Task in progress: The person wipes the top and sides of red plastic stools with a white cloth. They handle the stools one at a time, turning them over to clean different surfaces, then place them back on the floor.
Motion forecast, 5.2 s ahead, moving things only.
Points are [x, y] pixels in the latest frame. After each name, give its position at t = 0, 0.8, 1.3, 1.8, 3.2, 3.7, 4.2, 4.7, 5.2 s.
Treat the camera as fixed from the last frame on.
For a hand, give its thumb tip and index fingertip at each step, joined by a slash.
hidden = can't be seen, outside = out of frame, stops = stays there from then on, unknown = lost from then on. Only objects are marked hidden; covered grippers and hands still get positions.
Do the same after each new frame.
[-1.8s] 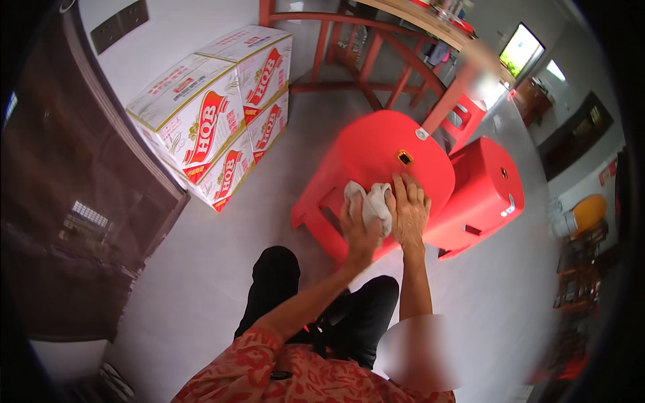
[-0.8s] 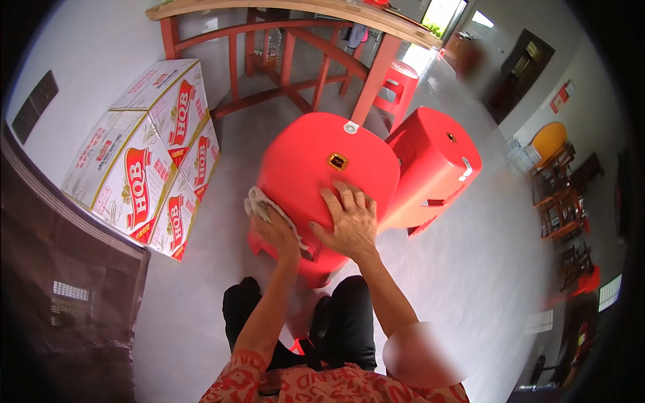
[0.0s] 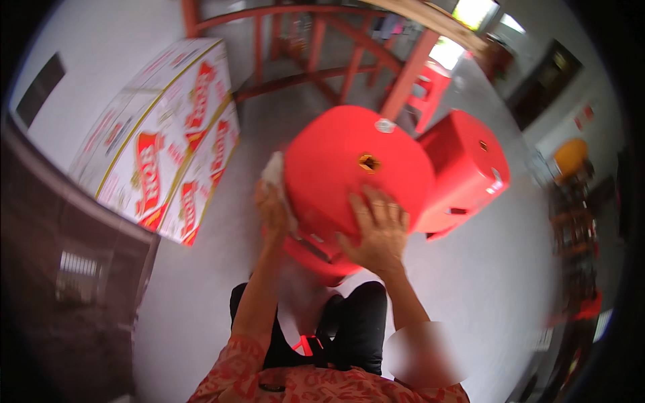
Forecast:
white cloth: [275, 183] [281, 196] [304, 162] [280, 231] [317, 235] [331, 207] [406, 188] [399, 167] [385, 171]
left hand: [272, 184]/[273, 178] [273, 185]/[283, 183] [297, 141]/[307, 141] [269, 215]/[269, 213] [338, 240]/[321, 222] [337, 223]/[315, 199] [368, 196]/[360, 170] [361, 206]/[359, 186] [367, 203]/[357, 171]
right hand: [344, 234]/[354, 195] [358, 239]/[366, 200] [355, 235]/[361, 197] [355, 234]/[359, 195] [345, 223]/[358, 189] [349, 221]/[360, 190] [396, 207]/[400, 183] [389, 171]/[391, 150] [377, 186]/[375, 164]

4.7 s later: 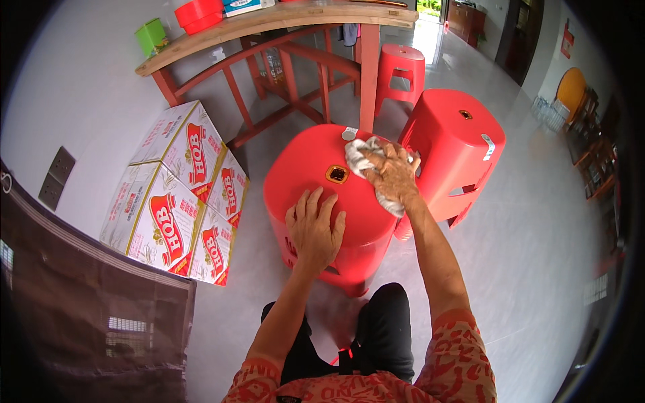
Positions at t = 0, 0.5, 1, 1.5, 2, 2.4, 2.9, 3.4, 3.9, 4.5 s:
white cloth: [375, 166] [359, 175] [335, 158] [289, 155] [333, 215] [369, 182] [401, 155] [390, 216] [397, 185] [371, 192]
left hand: [341, 214]/[334, 196] [344, 209]/[324, 184] [347, 215]/[324, 187] [352, 216]/[318, 186] [359, 236]/[327, 200] [359, 205]/[341, 177] [362, 209]/[343, 184] [362, 206]/[346, 184] [351, 218]/[346, 199] [361, 254]/[361, 214]
right hand: [366, 173]/[363, 153] [357, 191]/[348, 171] [331, 169]/[324, 150] [289, 170]/[278, 155] [324, 239]/[312, 221] [362, 192]/[357, 174] [405, 144]/[402, 138] [387, 213]/[391, 209] [394, 187]/[400, 178] [372, 190]/[366, 184]

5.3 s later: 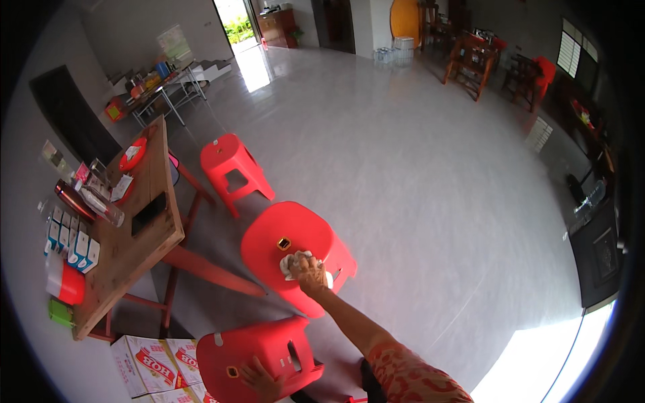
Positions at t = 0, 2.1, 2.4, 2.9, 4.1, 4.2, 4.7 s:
white cloth: [300, 267] [280, 231] [296, 242] [271, 248] [313, 241] [313, 242] [285, 295]
left hand: [285, 378]/[250, 358] [309, 262]/[290, 267] [311, 264]/[294, 270] [311, 262]/[293, 269] [328, 273]/[330, 283] stops
right hand: [300, 275]/[292, 265] [291, 235]/[280, 234] [306, 241]/[296, 242] [280, 244]/[271, 249] [326, 236]/[320, 245] [326, 237]/[320, 247] [293, 292]/[285, 303]

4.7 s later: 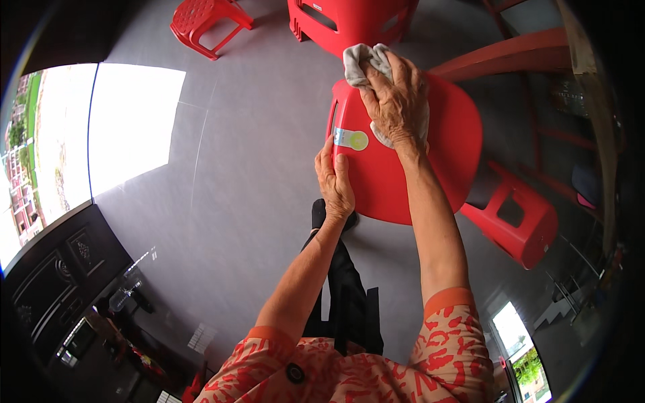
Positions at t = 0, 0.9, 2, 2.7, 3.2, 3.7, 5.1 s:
white cloth: [373, 79] [411, 99] [451, 159] [416, 185] [397, 230] [517, 243] [522, 231]
left hand: [339, 153]/[330, 138] [351, 153]/[332, 137] [338, 142]/[321, 128] [318, 131]/[302, 119] [401, 171]/[388, 136] [375, 174]/[370, 127] [498, 243]/[514, 223]
right hand: [364, 89]/[363, 67] [410, 116]/[415, 91] [441, 167]/[456, 156] [438, 179]/[426, 171] [404, 221]/[400, 203] [509, 243]/[522, 241] [516, 238]/[523, 230]

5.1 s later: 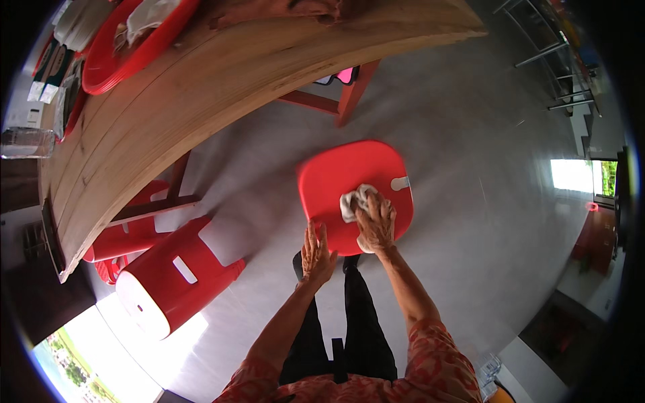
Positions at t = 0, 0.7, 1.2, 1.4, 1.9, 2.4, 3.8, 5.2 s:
white cloth: [358, 205] [332, 209] [296, 194] [341, 163] [360, 210] [327, 162] [361, 242] [393, 206]
left hand: [334, 254]/[320, 224] [330, 256]/[312, 227] [329, 243]/[312, 227] [331, 241]/[312, 224] [328, 239]/[310, 224] [330, 241]/[309, 226] [322, 237]/[301, 214] [314, 241]/[286, 218]
right hand: [360, 220]/[354, 205] [332, 223]/[324, 213] [306, 202]/[303, 196] [345, 170]/[343, 162] [350, 223]/[350, 207] [325, 174]/[321, 164] [377, 234]/[393, 242] [395, 208]/[400, 200]

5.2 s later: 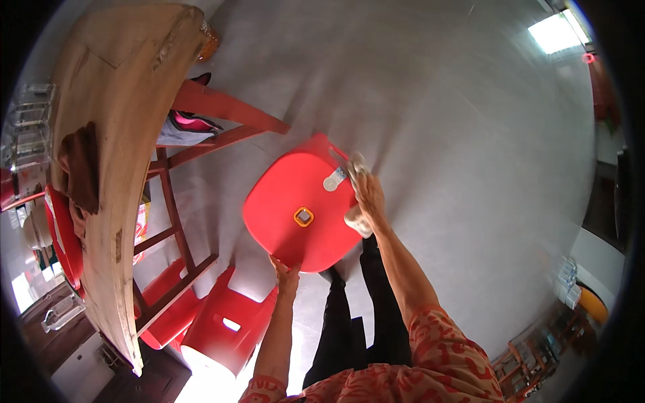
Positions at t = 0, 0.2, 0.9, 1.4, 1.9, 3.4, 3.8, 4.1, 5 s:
white cloth: [358, 193] [363, 211] [330, 159] [348, 181] [363, 190] [247, 306] [218, 358] [201, 351] [184, 338]
small red plastic stool: [304, 210] [304, 210] [301, 216] [298, 227] [297, 237] [274, 323] stops
left hand: [300, 264]/[271, 252] [301, 261]/[275, 254] [305, 256]/[276, 253] [270, 251]/[276, 245] [270, 269]/[270, 264] [297, 328]/[294, 317] [297, 362]/[298, 357] [263, 374]/[262, 371] [230, 372]/[216, 367]
right hand: [362, 193]/[361, 183] [364, 204]/[363, 194] [324, 152]/[321, 153] [342, 168]/[337, 167] [344, 177]/[340, 171] [235, 309]/[230, 292] [231, 360]/[220, 364] [214, 353]/[202, 356] [188, 339]/[178, 335]

